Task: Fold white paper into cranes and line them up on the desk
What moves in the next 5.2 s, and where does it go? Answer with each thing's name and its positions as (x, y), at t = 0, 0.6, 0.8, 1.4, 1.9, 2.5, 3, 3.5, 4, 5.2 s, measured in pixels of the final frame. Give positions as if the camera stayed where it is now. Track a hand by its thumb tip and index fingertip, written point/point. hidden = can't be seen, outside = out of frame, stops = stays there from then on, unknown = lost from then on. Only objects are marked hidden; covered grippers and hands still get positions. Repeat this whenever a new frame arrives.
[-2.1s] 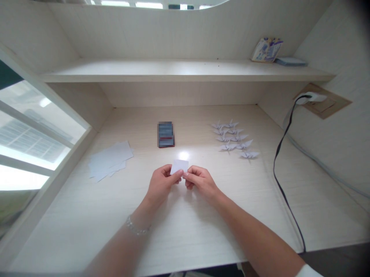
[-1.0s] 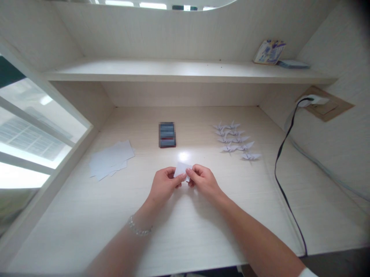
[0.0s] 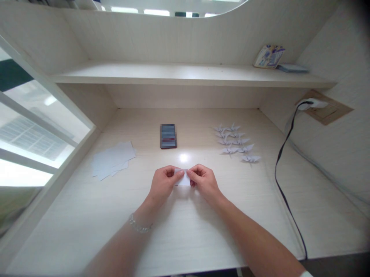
folded white paper: (183, 178) (185, 178) (183, 177) (184, 176) (186, 177) (188, 172) (188, 171) (188, 170) (188, 174) (190, 167)
left hand: (184, 173)/(183, 175) (186, 173)/(185, 175) (184, 172)/(183, 173) (183, 171)/(182, 172) (185, 172)/(185, 173) (189, 167)/(188, 168) (189, 167)/(187, 168) (190, 164)/(189, 167) (188, 166)/(186, 169) (185, 162)/(185, 164)
right hand: (188, 171)/(189, 177) (190, 171)/(191, 173) (188, 172)/(189, 173) (188, 176)/(190, 175) (190, 173)/(191, 173) (192, 167)/(194, 169) (194, 167)/(194, 168) (192, 164)/(194, 166) (193, 169)/(194, 170) (196, 165)/(196, 167)

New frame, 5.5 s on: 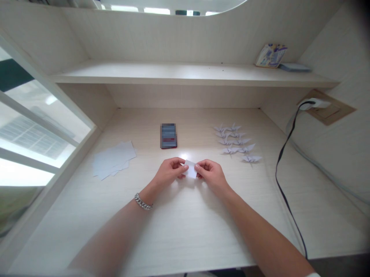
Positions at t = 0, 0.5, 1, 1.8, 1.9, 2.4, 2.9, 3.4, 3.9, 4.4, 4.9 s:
folded white paper: (191, 169) (189, 176) (189, 176) (188, 177) (188, 177) (189, 178) (190, 180) (190, 175) (192, 180) stops
left hand: (189, 168)/(188, 165) (189, 171)/(188, 170) (188, 171)/(189, 170) (186, 172)/(188, 171) (186, 172)/(187, 171) (188, 174)/(190, 174) (189, 175)/(191, 175) (191, 170)/(192, 168) (189, 170)/(189, 170) (190, 172)/(190, 174) (183, 173)/(185, 175)
right hand: (195, 167)/(196, 169) (192, 172)/(192, 173) (193, 173)/(190, 169) (192, 175)/(190, 171) (192, 175)/(191, 171) (193, 171)/(191, 173) (193, 174)/(191, 174) (193, 170)/(192, 172) (196, 174)/(193, 177) (198, 172)/(196, 174) (202, 173)/(199, 175)

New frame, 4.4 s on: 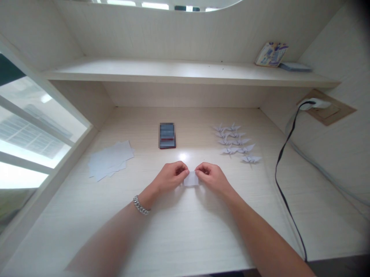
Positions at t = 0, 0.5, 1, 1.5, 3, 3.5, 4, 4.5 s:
folded white paper: (191, 178) (193, 180) (193, 177) (183, 167) (189, 177) stops
left hand: (189, 172)/(189, 175) (182, 174)/(184, 176) (191, 170)/(191, 173) (181, 159)/(181, 161) (189, 172)/(189, 171) stops
right hand: (198, 173)/(195, 175) (201, 173)/(198, 176) (196, 171)/(195, 173) (197, 173)/(197, 175) (192, 173)/(189, 171) (193, 174)/(189, 169) (196, 170)/(191, 173) (193, 175)/(191, 174)

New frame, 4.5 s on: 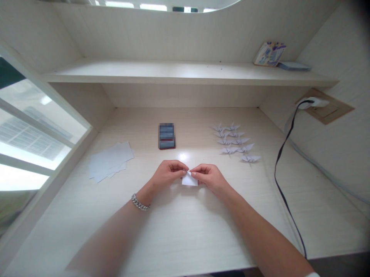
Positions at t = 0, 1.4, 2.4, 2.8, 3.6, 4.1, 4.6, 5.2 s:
left hand: (187, 173)/(189, 172) (187, 168)/(188, 162) (190, 170)/(188, 164) (189, 169)/(188, 164) (189, 168)/(188, 164) (189, 170)/(187, 163) (189, 170)/(187, 164) (189, 167)/(188, 161)

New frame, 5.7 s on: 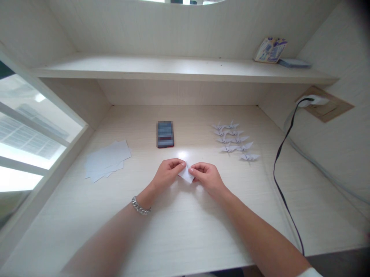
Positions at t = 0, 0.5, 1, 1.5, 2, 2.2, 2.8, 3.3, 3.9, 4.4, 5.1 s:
left hand: (187, 165)/(188, 169) (188, 166)/(187, 171) (188, 166)/(187, 172) (189, 167)/(188, 171) (189, 169)/(186, 173) (189, 168)/(186, 173) (185, 164)/(183, 168) (184, 163)/(182, 167) (186, 164)/(185, 169) (189, 168)/(188, 172) (181, 160)/(180, 164)

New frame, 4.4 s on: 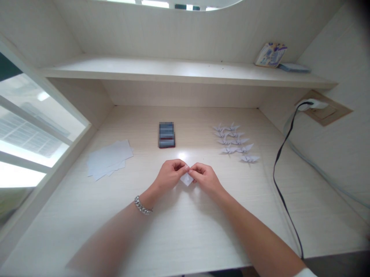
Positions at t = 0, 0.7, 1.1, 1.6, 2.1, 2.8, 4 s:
folded white paper: (187, 178) (182, 169) (179, 165) (189, 175) (192, 180) (197, 173) (189, 167)
left hand: (190, 168)/(189, 173) (183, 160)/(181, 164) (180, 158)/(180, 161) (187, 167)/(188, 170) (182, 177)/(185, 179) (182, 170)/(182, 173) (192, 169)/(191, 164)
right hand: (190, 172)/(190, 175) (194, 171)/(194, 174) (194, 176)/(194, 178) (193, 169)/(194, 173) (196, 174)/(195, 176) (201, 168)/(201, 171) (196, 165)/(195, 167)

